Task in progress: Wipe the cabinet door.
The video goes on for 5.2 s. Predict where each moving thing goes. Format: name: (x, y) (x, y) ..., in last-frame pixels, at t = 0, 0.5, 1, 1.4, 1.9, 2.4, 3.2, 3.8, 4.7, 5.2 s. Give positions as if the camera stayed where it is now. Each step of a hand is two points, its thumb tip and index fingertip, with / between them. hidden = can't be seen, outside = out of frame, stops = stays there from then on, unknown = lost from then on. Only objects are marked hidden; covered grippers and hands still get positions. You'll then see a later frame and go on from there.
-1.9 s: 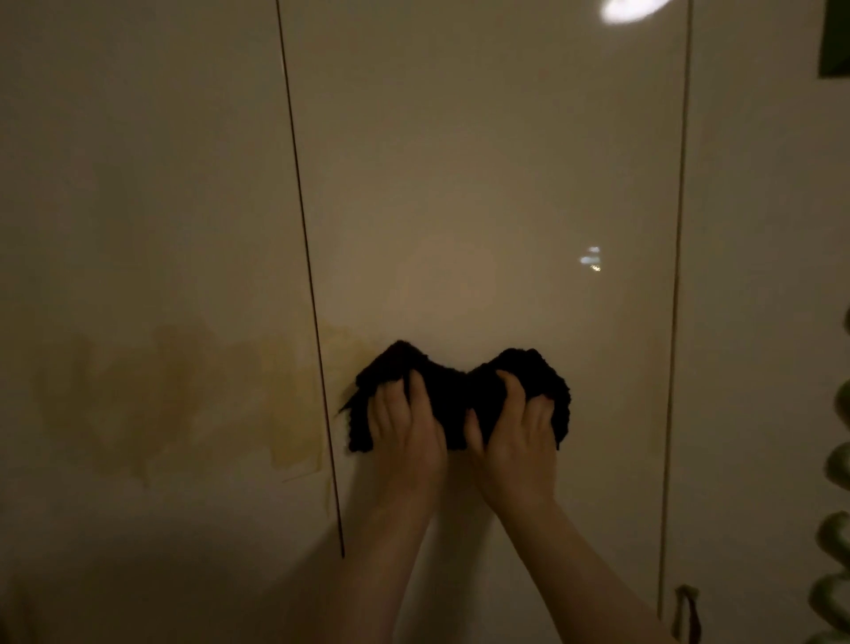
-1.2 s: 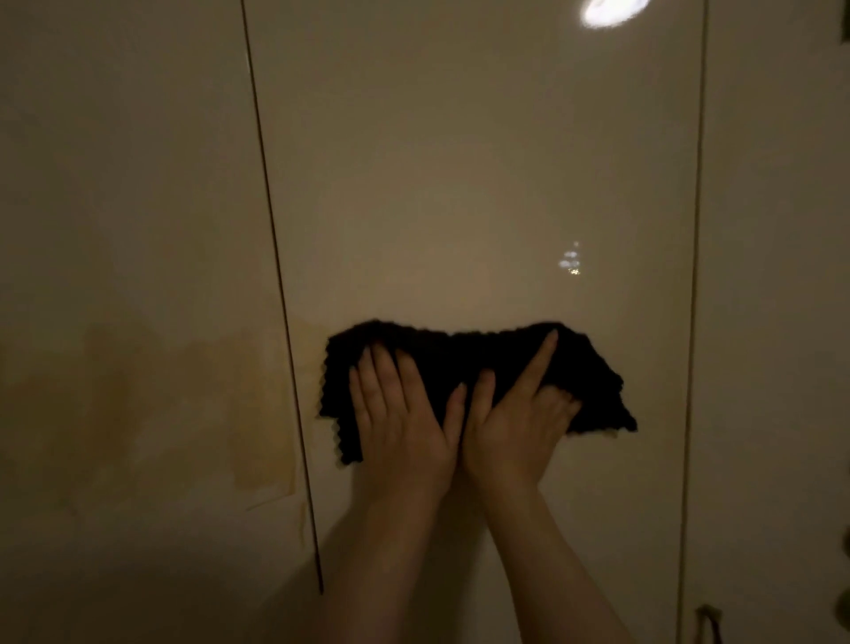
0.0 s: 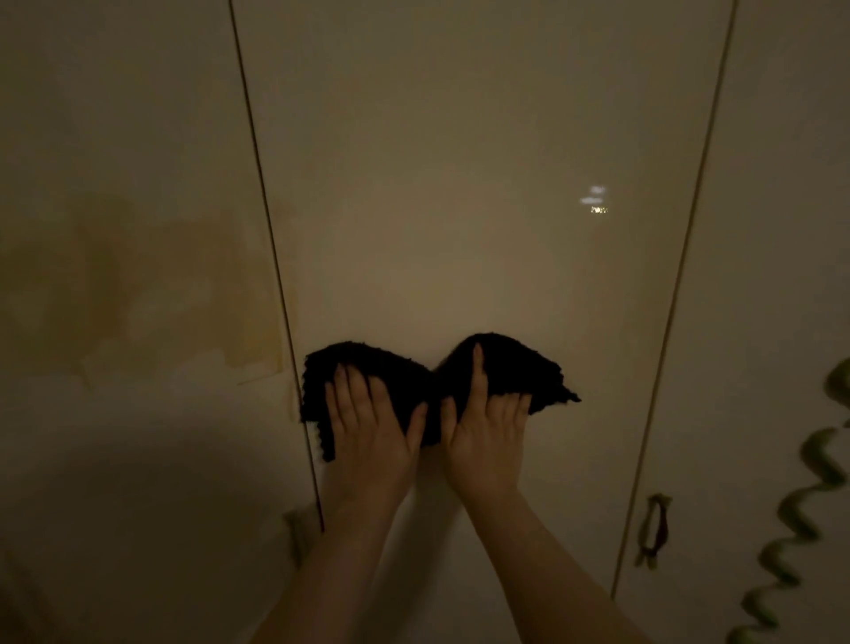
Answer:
black cleaning cloth: (434, 393) (505, 403) (538, 239) (369, 265) (280, 373) (197, 166) (67, 221) outside outside outside
left hand: (413, 396)/(361, 367) (489, 406)/(440, 381) (511, 268)/(485, 213) (358, 291)/(316, 238) (268, 385)/(230, 348) (180, 184)/(108, 135) (43, 234)/outside outside outside outside
right hand: (452, 393)/(486, 346) (528, 402)/(577, 361) (548, 245)/(617, 185) (378, 263)/(414, 201) (290, 397)/(301, 331) (210, 169)/(246, 101) (84, 222)/(102, 155) outside outside outside

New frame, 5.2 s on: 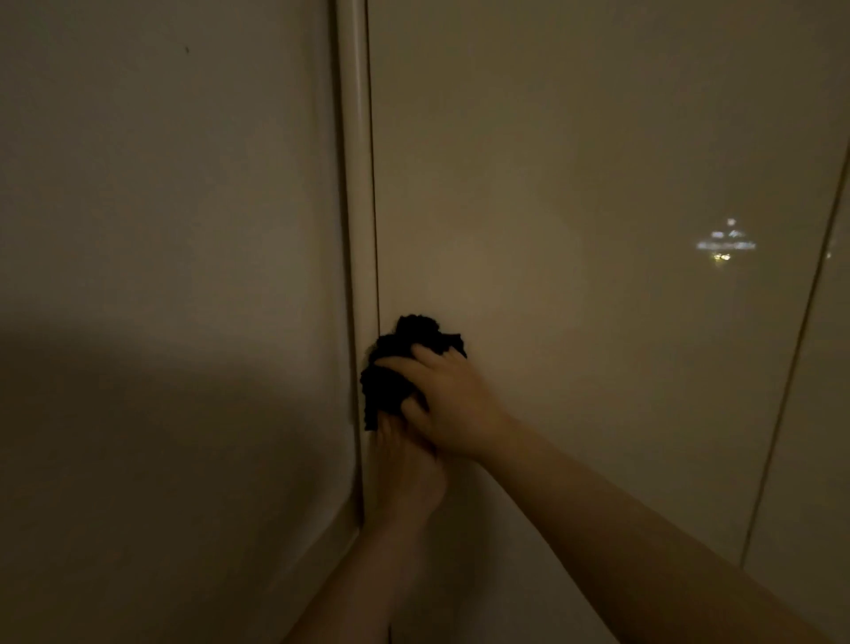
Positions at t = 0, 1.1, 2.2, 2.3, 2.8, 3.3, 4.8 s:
black cleaning cloth: (408, 365) (529, 444) (561, 487) (553, 476) (532, 433) (505, 375) (494, 392)
left hand: (433, 424)/(405, 384) (501, 384)/(468, 447) (507, 403)/(521, 374) (509, 397)/(516, 365) (480, 369)/(489, 358) (467, 319)/(458, 351) (510, 371)/(455, 354)
right hand: (403, 394)/(379, 356) (547, 359)/(518, 369) (582, 403)/(598, 366) (594, 380)/(581, 374) (564, 391)/(578, 399) (541, 317)/(534, 320) (541, 416)/(537, 373)

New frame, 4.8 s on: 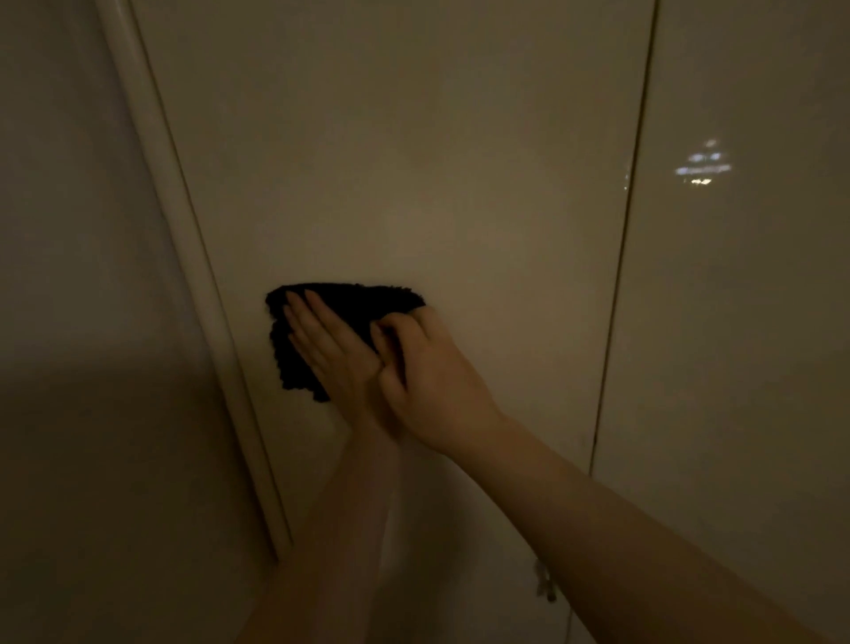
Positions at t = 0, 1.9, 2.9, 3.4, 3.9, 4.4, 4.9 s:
black cleaning cloth: (339, 335) outside outside (655, 315) (407, 307) (307, 349) (501, 513)
left hand: (358, 311)/(305, 299) outside outside (675, 320)/(720, 258) (435, 313)/(440, 248) (303, 318)/(291, 280) (473, 428)/(510, 454)
right hand: (380, 354)/(380, 309) outside outside (696, 338)/(710, 328) (442, 326)/(453, 302) (339, 405)/(356, 358) (499, 531)/(486, 525)

